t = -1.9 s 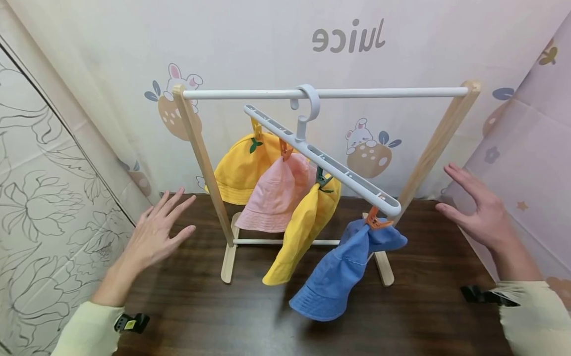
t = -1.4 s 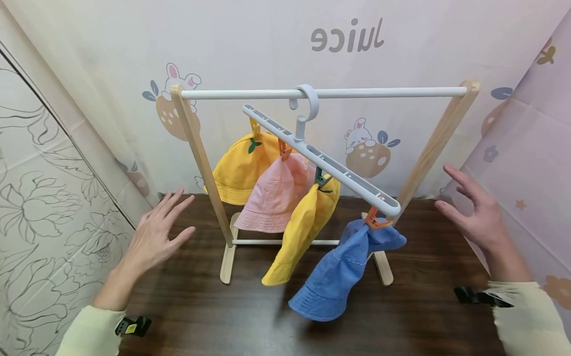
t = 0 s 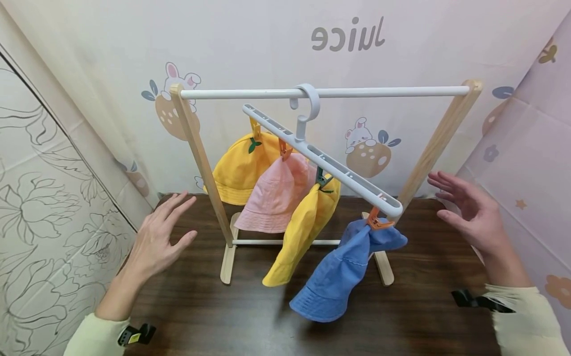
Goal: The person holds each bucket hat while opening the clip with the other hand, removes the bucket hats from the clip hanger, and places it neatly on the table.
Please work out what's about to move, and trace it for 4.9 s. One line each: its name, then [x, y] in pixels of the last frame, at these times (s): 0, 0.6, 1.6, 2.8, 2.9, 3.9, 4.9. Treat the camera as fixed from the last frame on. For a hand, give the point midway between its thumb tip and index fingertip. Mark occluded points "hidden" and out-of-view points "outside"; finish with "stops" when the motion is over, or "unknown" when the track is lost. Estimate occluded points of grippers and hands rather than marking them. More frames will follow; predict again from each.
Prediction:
left hand: [202, 215] [204, 218] [210, 220] [217, 220] [218, 219] [235, 223] [249, 224]
right hand: [449, 193] [446, 200] [449, 201] [431, 211] [429, 210] [417, 211] [404, 216]

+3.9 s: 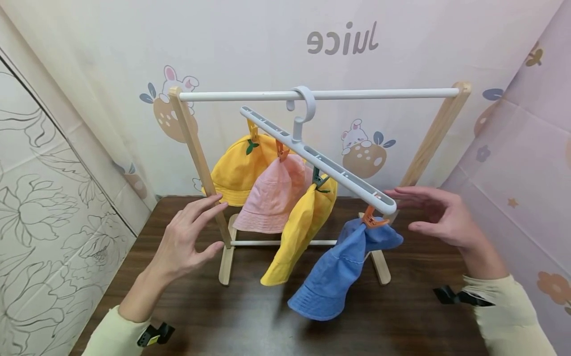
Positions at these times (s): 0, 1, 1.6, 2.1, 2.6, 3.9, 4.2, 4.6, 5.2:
blue bucket hat: [337, 270] [337, 270] [337, 270] [337, 270] [337, 270] [332, 269] [328, 272] [324, 271] [314, 275]
left hand: [233, 223] [247, 224] [254, 222] [260, 220] [266, 220] [269, 223] [271, 224] [270, 224] [274, 228]
right hand: [411, 210] [399, 215] [393, 217] [393, 212] [388, 217] [380, 232] [374, 235] [368, 237] [359, 242]

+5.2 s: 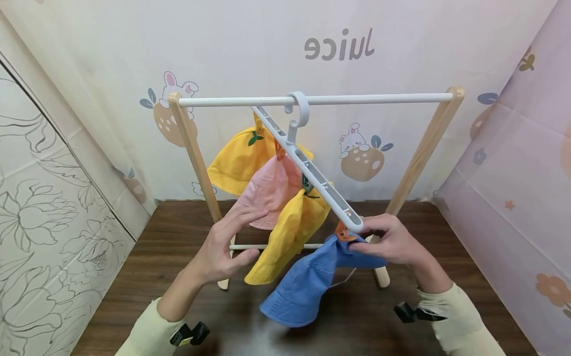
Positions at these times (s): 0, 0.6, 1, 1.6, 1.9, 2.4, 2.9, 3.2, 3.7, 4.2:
blue bucket hat: [312, 278] [302, 281] [298, 280] [287, 279] [282, 279] [275, 279] [272, 280] [269, 283] [268, 286] [265, 284]
left hand: [272, 231] [275, 237] [276, 238] [274, 235] [275, 238] [274, 241] [287, 244] [299, 245] [305, 244] [294, 245]
right hand: [357, 245] [347, 250] [342, 250] [329, 253] [324, 253] [317, 254] [314, 256] [315, 256] [315, 257] [313, 264]

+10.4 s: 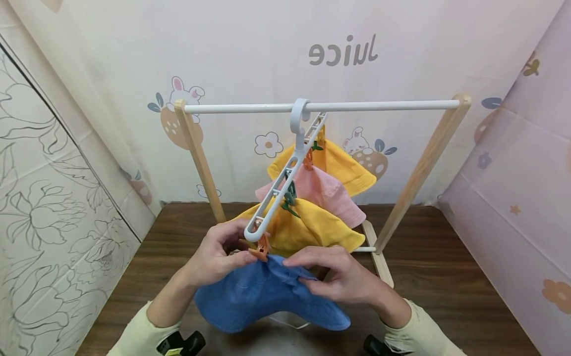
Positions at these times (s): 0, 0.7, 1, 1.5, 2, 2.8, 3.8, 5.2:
blue bucket hat: [267, 290] [267, 290] [267, 291] [268, 291] [268, 291] [269, 292] [271, 288] [271, 276]
grey plastic clip hanger: [294, 162] [293, 162] [293, 162] [294, 162] [293, 162] [293, 162] [293, 159] [293, 149]
left hand: [269, 244] [268, 245] [269, 245] [270, 245] [269, 243] [268, 245] [272, 235] [272, 219]
right hand: [302, 276] [301, 277] [302, 276] [303, 275] [302, 274] [300, 277] [303, 273] [301, 256]

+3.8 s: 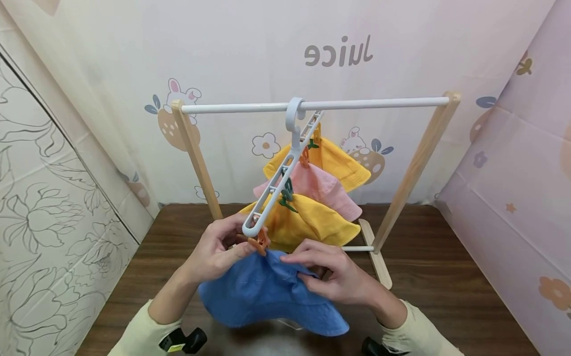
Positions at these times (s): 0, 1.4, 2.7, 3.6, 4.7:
blue bucket hat: [268, 288] [268, 276] [270, 277] [275, 281] [277, 283]
left hand: [268, 235] [268, 219] [267, 216] [267, 220] [263, 217]
right hand: [300, 272] [298, 255] [299, 259] [301, 263] [301, 265]

